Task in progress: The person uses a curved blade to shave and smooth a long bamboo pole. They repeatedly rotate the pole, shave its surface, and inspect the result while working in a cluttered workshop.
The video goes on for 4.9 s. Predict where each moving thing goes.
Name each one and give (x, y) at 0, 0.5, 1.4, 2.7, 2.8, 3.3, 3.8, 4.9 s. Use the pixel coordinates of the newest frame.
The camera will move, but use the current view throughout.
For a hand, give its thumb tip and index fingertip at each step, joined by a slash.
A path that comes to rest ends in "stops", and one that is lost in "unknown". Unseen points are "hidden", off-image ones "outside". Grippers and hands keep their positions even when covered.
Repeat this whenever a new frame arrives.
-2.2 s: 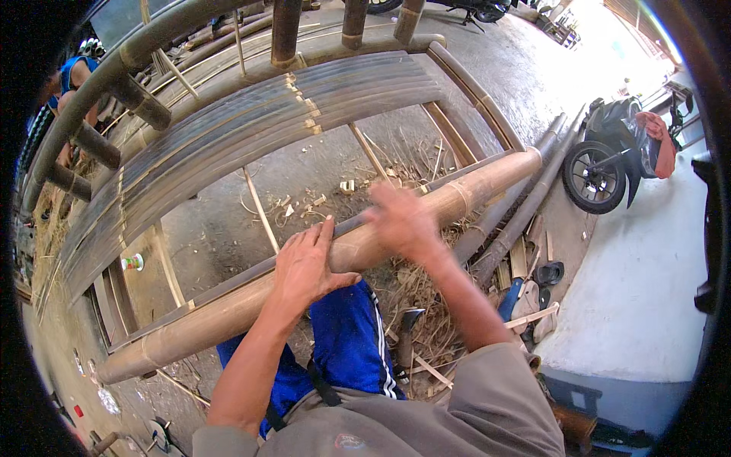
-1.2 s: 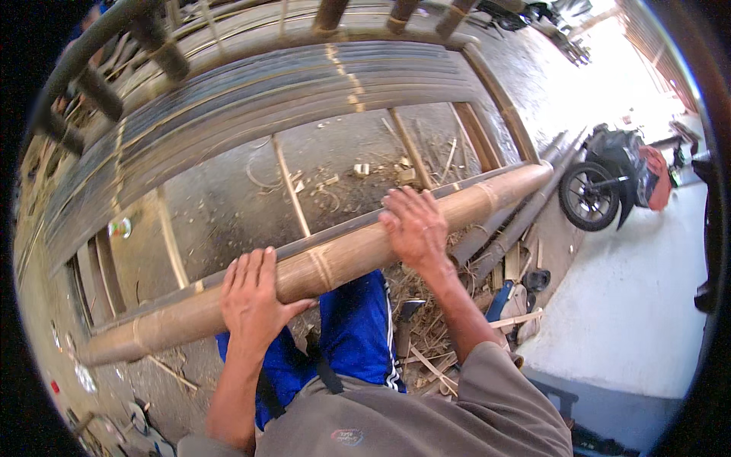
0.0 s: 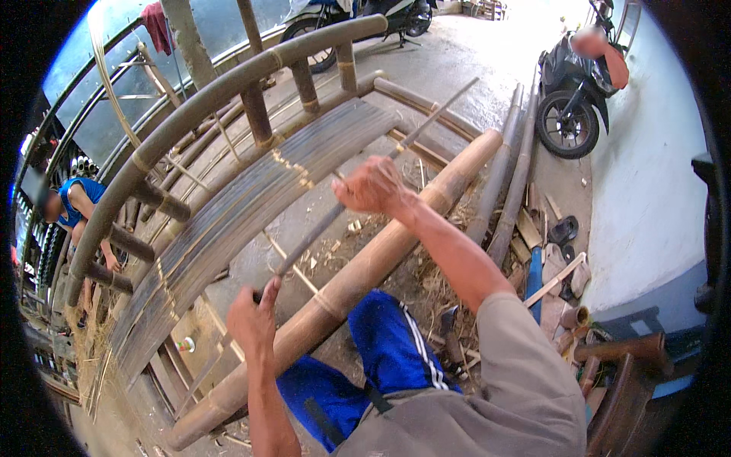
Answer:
long dark bamboo slat: (314, 233) (397, 265) (416, 308) (413, 269) (413, 270) (416, 282) (422, 280) (384, 297)
curved knife with wooden handle: (452, 334) (452, 334) (447, 327) (428, 348) (427, 347) (428, 351) (432, 351) (412, 365)
left hand: (278, 282)/(256, 303) (371, 284)/(349, 288) (356, 389)/(358, 388) (405, 302)/(402, 275) (410, 306)/(405, 280) (423, 324)/(409, 309) (425, 331)/(408, 318) (391, 343)/(384, 324)
right hand: (332, 181)/(358, 191) (476, 206)/(486, 217) (440, 346)/(451, 326) (427, 321)/(414, 344) (427, 322)/(414, 344) (430, 329)/(411, 353) (432, 330)/(414, 357) (410, 340)/(395, 363)

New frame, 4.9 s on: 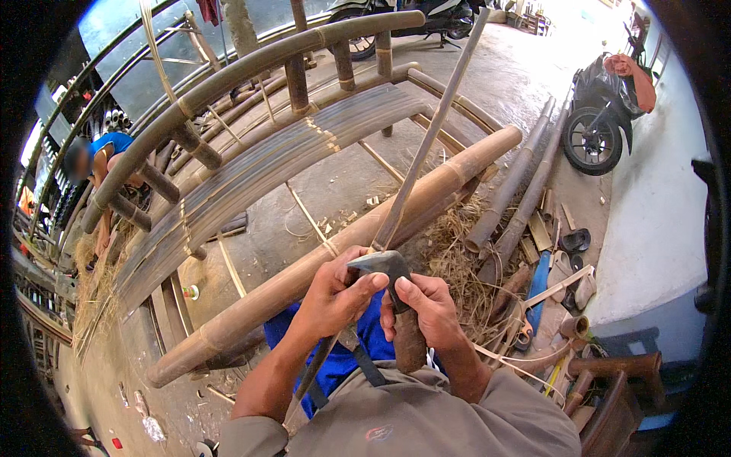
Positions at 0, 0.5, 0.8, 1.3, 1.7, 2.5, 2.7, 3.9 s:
long dark bamboo slat: (386, 232) (387, 215) (386, 229) (384, 221) (379, 238) (371, 232) (370, 234) (357, 244)
curved knife with wooden handle: (402, 303) (403, 277) (424, 255) (397, 281) (463, 227) (414, 286) (391, 302) (414, 278)
left hand: (385, 274)/(383, 262) (367, 272)/(366, 252) (365, 280)/(367, 263) (356, 289)/(358, 275) (345, 306)/(346, 291) (364, 249)/(373, 252) (356, 254)/(367, 244) (352, 280)/(350, 255)
right hand: (404, 278)/(387, 303) (406, 249)/(392, 275) (423, 235)/(408, 261) (399, 257)/(386, 284) (461, 199)/(441, 216) (412, 254)/(398, 278) (387, 271)/(377, 296) (423, 243)/(409, 274)

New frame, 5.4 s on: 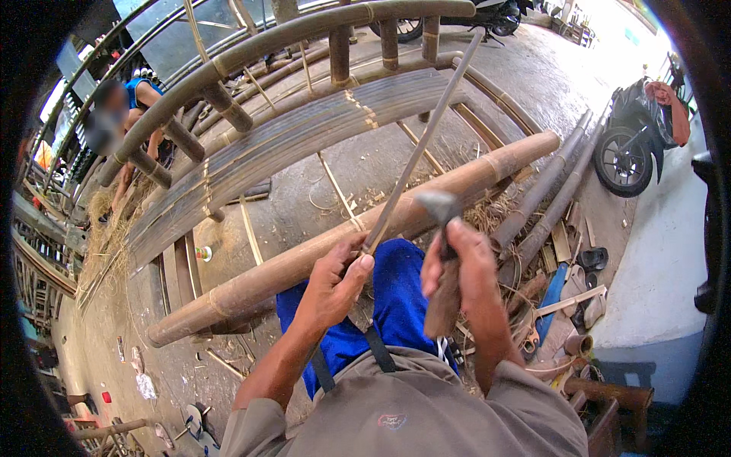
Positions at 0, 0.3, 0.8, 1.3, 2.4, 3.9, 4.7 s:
long dark bamboo slat: (377, 232) (379, 231) (379, 230) (379, 233) (376, 227) (376, 236) (363, 267)
curved knife with wooden handle: (448, 257) (395, 300) (395, 293) (417, 281) (397, 296) (525, 227) hidden
left hand: (366, 261)/(368, 244) (361, 254)/(372, 229) (373, 268)/(381, 250) (363, 259)/(377, 245) (363, 261)/(365, 237) (348, 292)/(343, 272) (302, 324)/(289, 309)
right hand: (463, 216)/(443, 248) (396, 267)/(384, 293) (394, 261)/(381, 281) (425, 246)/(409, 275) (397, 262)/(385, 290) (542, 198)/(520, 207) (465, 312)/(474, 304)

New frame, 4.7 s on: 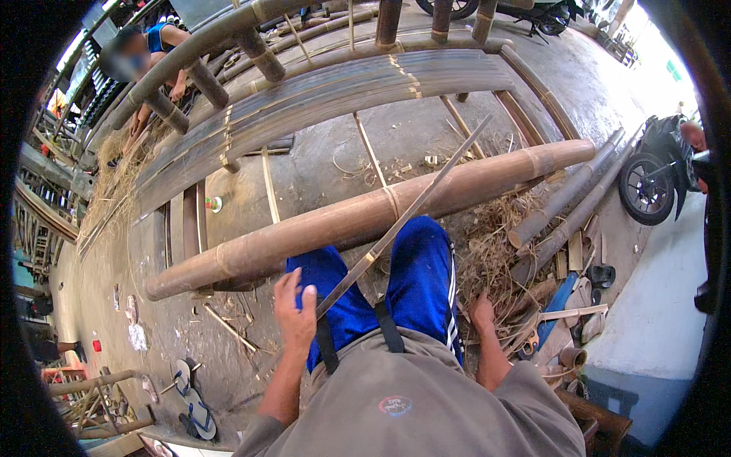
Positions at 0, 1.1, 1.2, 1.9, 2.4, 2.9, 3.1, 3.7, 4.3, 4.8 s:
long dark bamboo slat: (386, 240) (399, 203) (405, 196) (431, 173) (426, 175) (416, 179) (388, 186) (288, 218) (291, 214) (339, 203)
left hand: (313, 291)/(300, 274) (247, 271)/(235, 284) (253, 262)/(240, 275) (284, 208)/(271, 220) (328, 201)/(313, 207) (333, 205)/(317, 214) (337, 205)/(322, 213) (235, 234)/(213, 234) (242, 239)/(229, 234) (260, 242)/(237, 229)
right hand: (472, 301)/(482, 295) (494, 137)/(499, 151) (506, 131)/(511, 146) (527, 127)/(531, 141) (526, 138)/(526, 148) (519, 127)/(516, 140) (438, 151)/(441, 148) (422, 183)/(443, 167) (421, 175)/(432, 161) (403, 182)/(420, 183)

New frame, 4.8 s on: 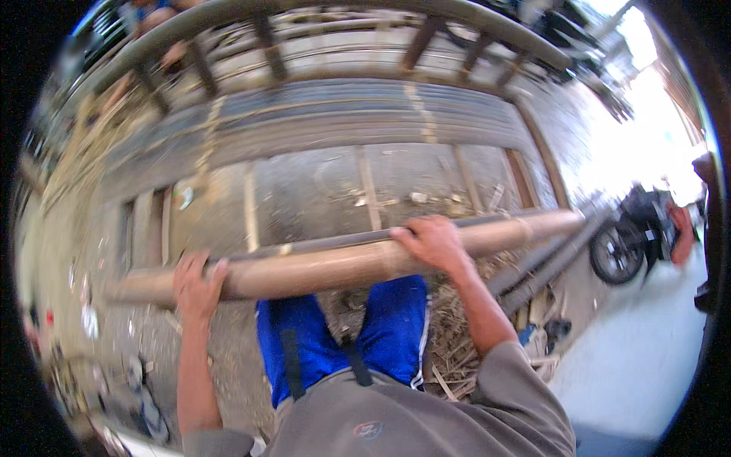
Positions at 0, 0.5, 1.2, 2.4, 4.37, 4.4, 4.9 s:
long dark bamboo slat: (326, 243) (424, 228) (460, 223) (334, 241) (425, 226) stops
curved knife with wooden handle: (429, 353) (429, 353) (429, 353) hidden (419, 341) stops
long bamboo slat with pale edge: hidden hidden hidden hidden (363, 170) (369, 171) (400, 194)
left hand: (233, 271)/(208, 249) (367, 288)/(360, 239) (358, 297)/(350, 245) (385, 283)/(368, 237) (325, 193)/(316, 183) (332, 199)/(323, 187) (361, 220)/(345, 204)
right hand: (396, 233)/(411, 233) (487, 209)/(496, 196) (557, 203)/(546, 209) (429, 231)/(437, 216) (407, 361)/(419, 359) (406, 361)/(419, 358) (406, 355)/(424, 344)

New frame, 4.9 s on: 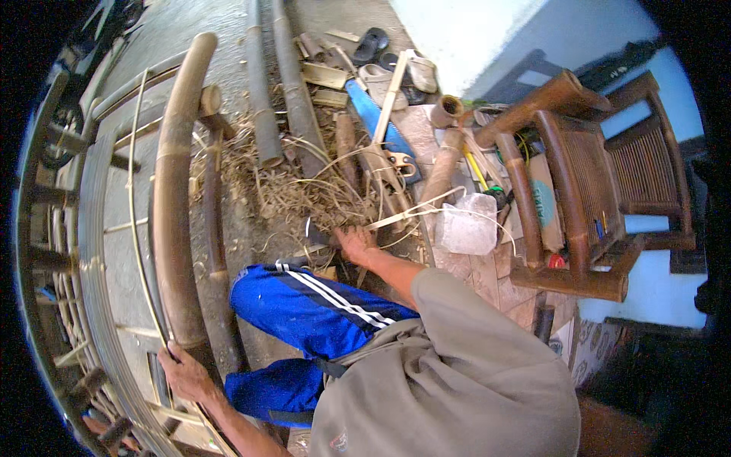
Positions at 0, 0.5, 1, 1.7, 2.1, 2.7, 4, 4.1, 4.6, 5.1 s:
curved knife with wooden handle: (328, 238) (396, 205) hidden hidden hidden hidden hidden hidden hidden hidden
long bamboo slat with pale edge: (148, 299) (139, 273) (149, 308) (164, 322) (167, 320) (177, 326) hidden hidden hidden hidden
long thin blade with dark handle: (320, 272) (320, 272) (320, 272) (327, 268) (304, 265) (280, 261) (605, 441) outside hidden hidden
thin pale bamboo scrap strip: (402, 216) (384, 226) (390, 224) (349, 253) stops
left hand: (169, 344)/(163, 349) (165, 340)/(155, 344) (168, 343)/(157, 350) (171, 343)/(169, 348) (177, 341)/(172, 343) (184, 343)/(179, 346) unknown
right hand: (347, 251)/(338, 227) (413, 221)/(402, 230) (490, 252)/(502, 256) (365, 251)/(376, 246) (372, 252)/(366, 240) (367, 257)/(370, 247) (520, 372)/(523, 357) (509, 385)/(515, 368) (463, 435)/(460, 399) unknown

